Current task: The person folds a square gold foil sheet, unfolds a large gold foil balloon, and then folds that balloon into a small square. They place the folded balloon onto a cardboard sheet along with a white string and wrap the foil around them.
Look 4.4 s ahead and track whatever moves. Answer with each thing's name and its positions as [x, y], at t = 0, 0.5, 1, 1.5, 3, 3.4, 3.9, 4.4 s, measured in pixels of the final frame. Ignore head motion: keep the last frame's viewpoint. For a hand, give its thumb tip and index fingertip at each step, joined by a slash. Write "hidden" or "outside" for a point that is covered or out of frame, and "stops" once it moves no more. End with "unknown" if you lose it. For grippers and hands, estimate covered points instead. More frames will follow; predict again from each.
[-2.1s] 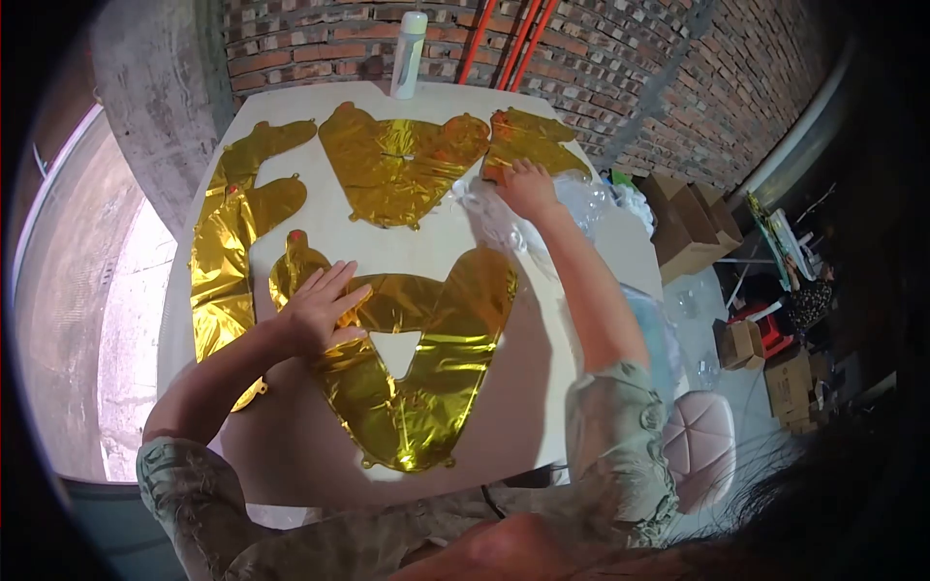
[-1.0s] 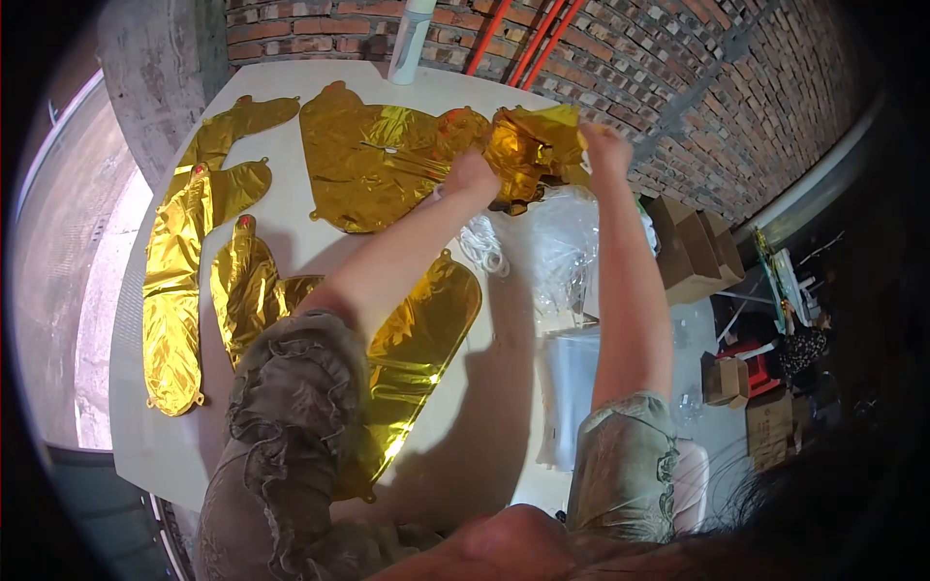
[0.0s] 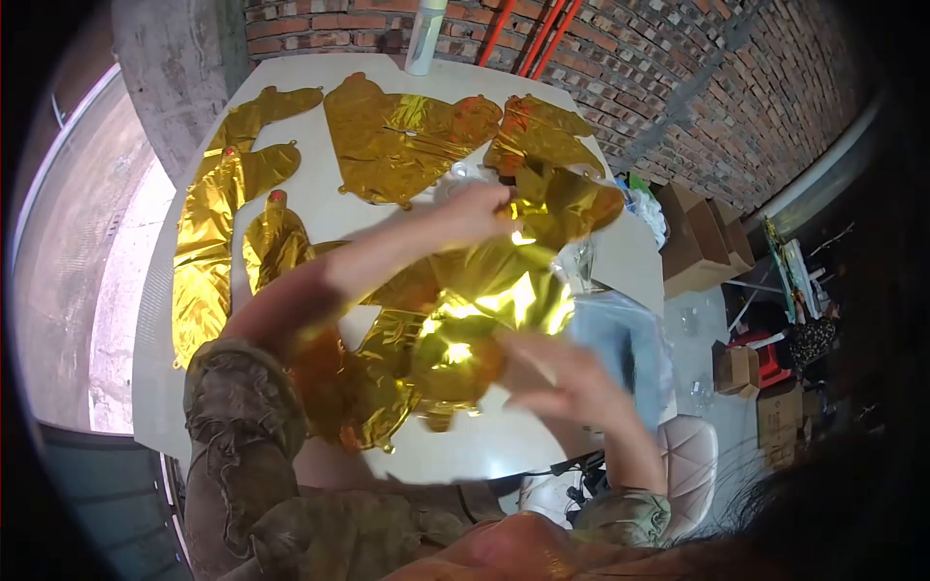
gold foil letter balloon: [501, 283] [508, 330] [409, 299] [409, 308] [461, 272] stops
gold foil letter F balloon: [211, 218] [211, 218] [211, 218] [211, 218] [215, 246] stops
left hand: [517, 227]/[517, 212] [411, 444]/[389, 431] [335, 418]/[308, 380] [327, 430]/[315, 403] [194, 362]/[192, 352] [182, 345]/[174, 330] [196, 369]/[194, 357] [187, 351]/[184, 343]
right hand: [514, 387]/[520, 320] [565, 219]/[572, 214] [384, 175]/[385, 169] [350, 259]/[341, 232] [215, 346]/[215, 335] [207, 333]/[211, 331] [204, 307]/[194, 305] [193, 341]/[193, 333]

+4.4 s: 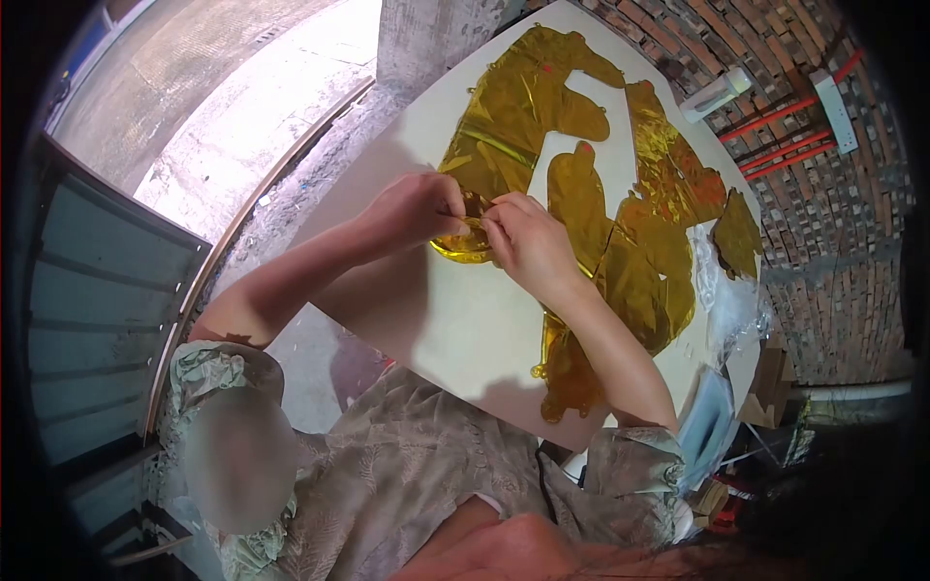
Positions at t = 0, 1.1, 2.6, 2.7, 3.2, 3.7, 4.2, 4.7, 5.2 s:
gold foil letter F balloon: [501, 138] [684, 11] [664, 323] [642, 301] [646, 314] [633, 296] [626, 295] [626, 297] [633, 300]
left hand: [458, 230]/[452, 218] [549, 152]/[522, 137] [612, 283]/[619, 247] [641, 258]/[626, 242] [653, 242]/[632, 241] [620, 219]/[613, 207] [617, 225]/[607, 208] [617, 225]/[610, 207] [634, 241]/[627, 220]

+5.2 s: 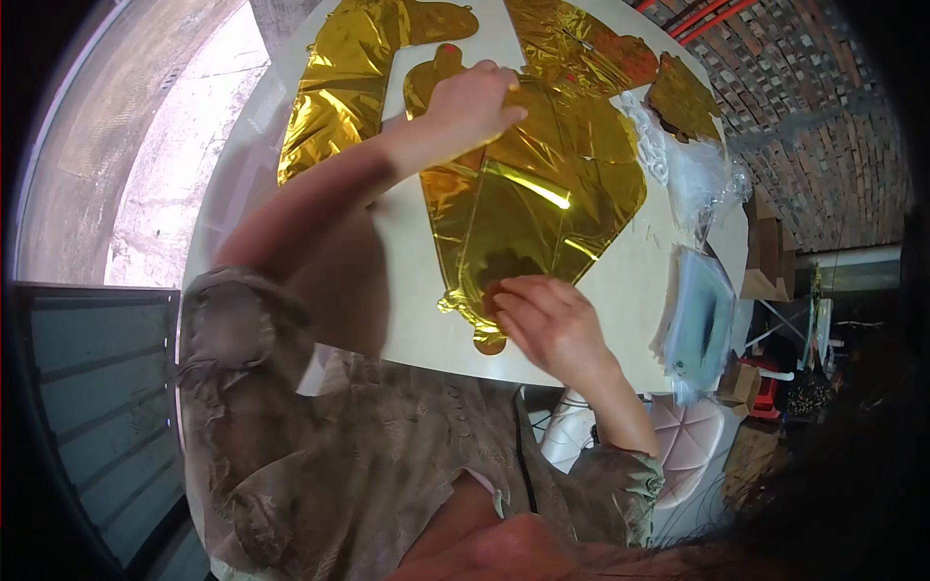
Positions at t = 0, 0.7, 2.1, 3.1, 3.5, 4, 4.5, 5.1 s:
gold foil letter A balloon: [456, 200] [456, 200] [456, 200] [456, 200] [456, 200] [456, 200] [466, 187] [474, 190]
left hand: [520, 121]/[508, 102] [454, 316]/[481, 285] [479, 290]/[482, 282] [478, 227]/[489, 198] [505, 205]/[510, 171] [426, 106]/[390, 96] [429, 107]/[401, 104] [450, 86]/[440, 81]
right hand: [509, 319]/[505, 298] [527, 365]/[537, 342] [513, 337]/[507, 317] [515, 344]/[512, 327] [515, 343]/[513, 328] [503, 325]/[503, 295] [482, 323]/[472, 294] [485, 328]/[468, 299]

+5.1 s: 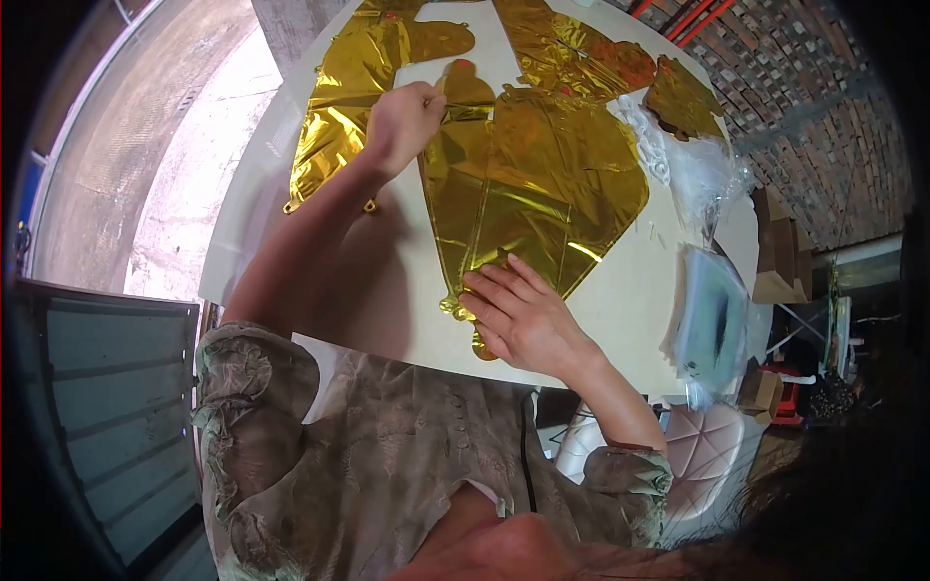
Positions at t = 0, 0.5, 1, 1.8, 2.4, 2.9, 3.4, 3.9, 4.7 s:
gold foil letter A balloon: [465, 189] [513, 204] [528, 212] [527, 217] [530, 216] [527, 214] [524, 209] [521, 208] [539, 212]
left hand: [445, 98]/[437, 94] [461, 152]/[469, 125] [500, 201]/[507, 162] [506, 223]/[521, 184] [473, 270]/[513, 227] [447, 282]/[499, 248] [441, 286]/[494, 250] [433, 312]/[475, 261] [472, 224]/[496, 197]
right hand: [485, 327]/[468, 298] [484, 327]/[470, 299] [487, 324]/[476, 297] [487, 321]/[479, 288] [472, 351]/[469, 316] [470, 336]/[469, 305] [464, 320]/[470, 294] [460, 326]/[462, 301] [441, 336]/[446, 294]

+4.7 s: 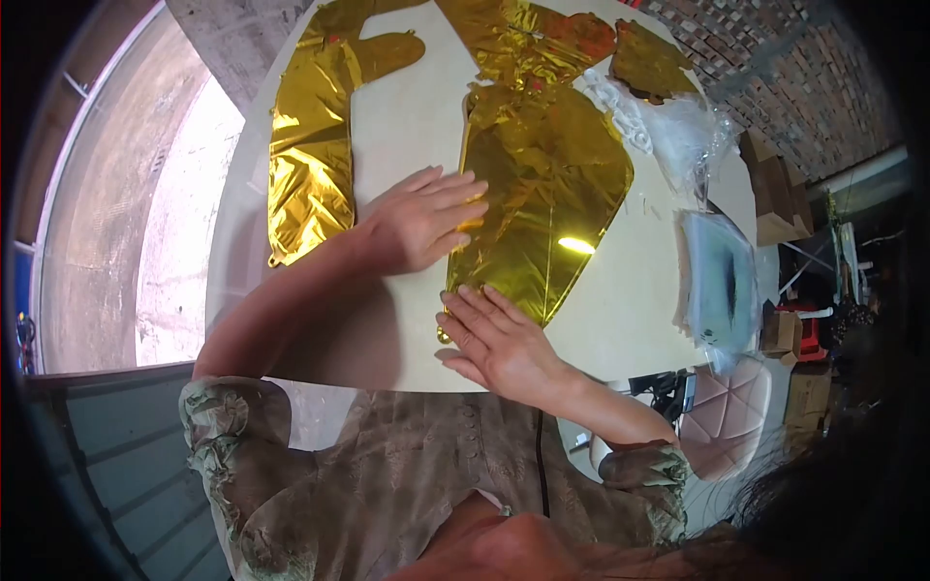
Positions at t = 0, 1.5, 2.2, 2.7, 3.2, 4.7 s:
gold foil letter balloon: [584, 196] [590, 192] [568, 195] [528, 216] [534, 206] [523, 211]
coiled white string: hidden hidden hidden [593, 139] [574, 137] [607, 161]
right hand: [449, 361]/[446, 319] [600, 146]/[619, 149] [561, 115]/[573, 110] [565, 221]/[572, 183] [584, 148]/[581, 135] [552, 120]/[543, 106]

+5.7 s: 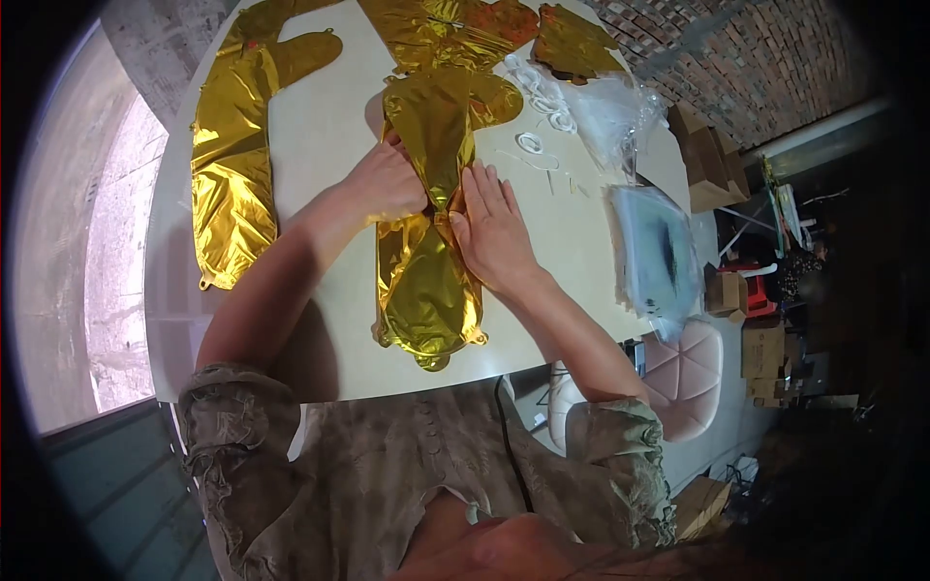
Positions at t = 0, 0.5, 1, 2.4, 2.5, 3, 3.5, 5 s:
gold foil letter A balloon: [430, 225] [429, 222] [429, 215] [423, 197] [422, 200] [427, 203] [427, 206] hidden
gold foil letter balloon: [437, 218] [435, 214] [434, 207] [430, 190] [430, 193] [434, 198] [433, 200] hidden
gold foil letter F balloon: [432, 208] [431, 203] [431, 196] [427, 176] [426, 179] [432, 185] [427, 190] hidden
left hand: [430, 186]/[453, 151] [433, 168]/[451, 128] [418, 152]/[424, 103] [478, 82]/[448, 61] [468, 87]/[451, 65] [472, 104]/[483, 79] [460, 152]/[461, 118] unknown
right hand: [457, 216]/[473, 169] [445, 220]/[461, 170] [444, 222]/[448, 181] [443, 224]/[450, 177] [443, 224]/[450, 177] [442, 225]/[450, 177] [458, 208]/[460, 173] [492, 88]/[496, 72]

